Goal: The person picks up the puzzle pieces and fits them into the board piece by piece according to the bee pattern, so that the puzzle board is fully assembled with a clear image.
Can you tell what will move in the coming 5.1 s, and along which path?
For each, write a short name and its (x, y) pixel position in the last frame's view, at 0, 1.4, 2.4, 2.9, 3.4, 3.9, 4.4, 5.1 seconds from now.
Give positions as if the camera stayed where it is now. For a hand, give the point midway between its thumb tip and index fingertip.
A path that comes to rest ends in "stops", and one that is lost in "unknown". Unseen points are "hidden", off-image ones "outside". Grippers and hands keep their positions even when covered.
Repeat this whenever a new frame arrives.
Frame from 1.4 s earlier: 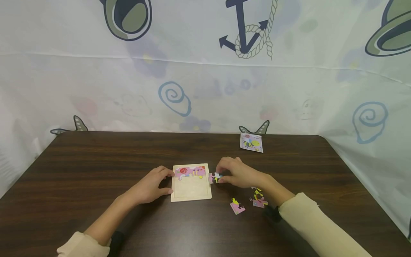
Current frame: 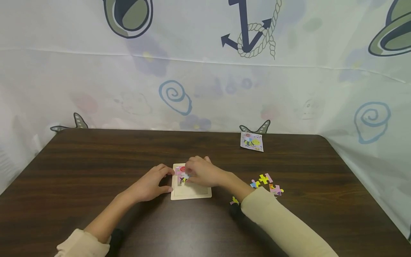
right hand: (181, 179) (179, 181) (178, 181) (178, 179) (187, 173) (212, 169) (240, 175) (254, 186)

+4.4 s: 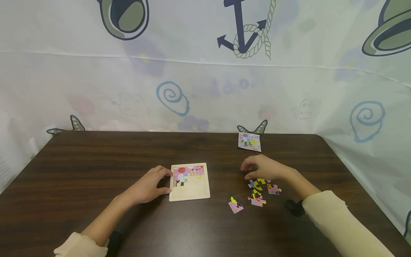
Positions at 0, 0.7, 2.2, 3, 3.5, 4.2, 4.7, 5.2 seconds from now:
striped bee body puzzle piece with blue wing: (255, 186) (255, 186) (253, 183) (253, 181) (248, 179) (233, 176) (217, 176) (203, 177)
right hand: (238, 175) (252, 185) (251, 184) (250, 182) (246, 180) (231, 177) (215, 177) (201, 177)

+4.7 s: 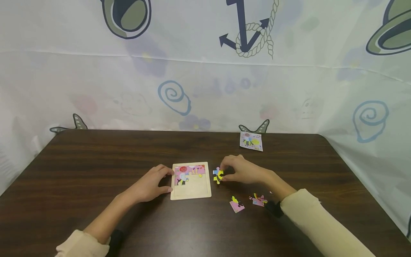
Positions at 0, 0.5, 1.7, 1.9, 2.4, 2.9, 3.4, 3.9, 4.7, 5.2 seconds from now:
striped bee body puzzle piece with blue wing: (218, 175) (204, 177) (191, 179) stops
right hand: (216, 176) (202, 176) (189, 179) stops

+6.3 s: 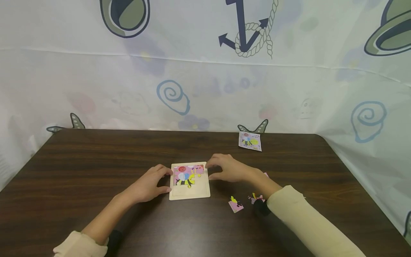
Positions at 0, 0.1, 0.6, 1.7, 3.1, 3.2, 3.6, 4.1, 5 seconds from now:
yellow bee face puzzle piece: (266, 176) (266, 176) (266, 176) (264, 178) (263, 177) (263, 177) (263, 177) (260, 174) (234, 172)
right hand: (202, 174) (206, 173) (231, 171) (261, 177) (261, 178) (261, 178) (262, 177) (258, 175) (233, 173)

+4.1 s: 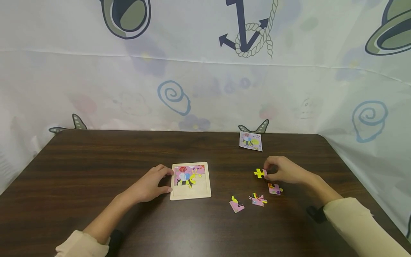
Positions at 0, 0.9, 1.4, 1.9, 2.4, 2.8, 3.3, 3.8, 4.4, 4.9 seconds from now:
yellow bee face puzzle piece: (261, 173) (235, 172) (215, 172) (199, 178) stops
right hand: (259, 175) (234, 173) (213, 172) (199, 177) (198, 179) (198, 179) (198, 179) (195, 178) (196, 178) (199, 177)

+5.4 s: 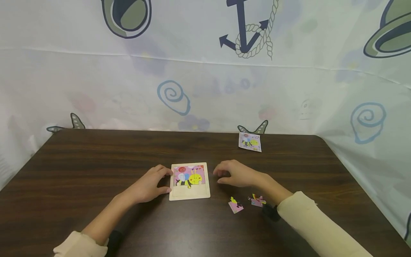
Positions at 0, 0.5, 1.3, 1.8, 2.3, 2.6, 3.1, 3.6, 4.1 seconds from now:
pink corner puzzle piece with yellow tab: (236, 206) (236, 206) (236, 206) (236, 206) (236, 205) (236, 205) (234, 200) (227, 194) (213, 189)
right hand: (211, 180) (226, 191) (234, 205) (235, 206) (235, 205) (235, 205) (233, 201) (225, 195) (211, 190)

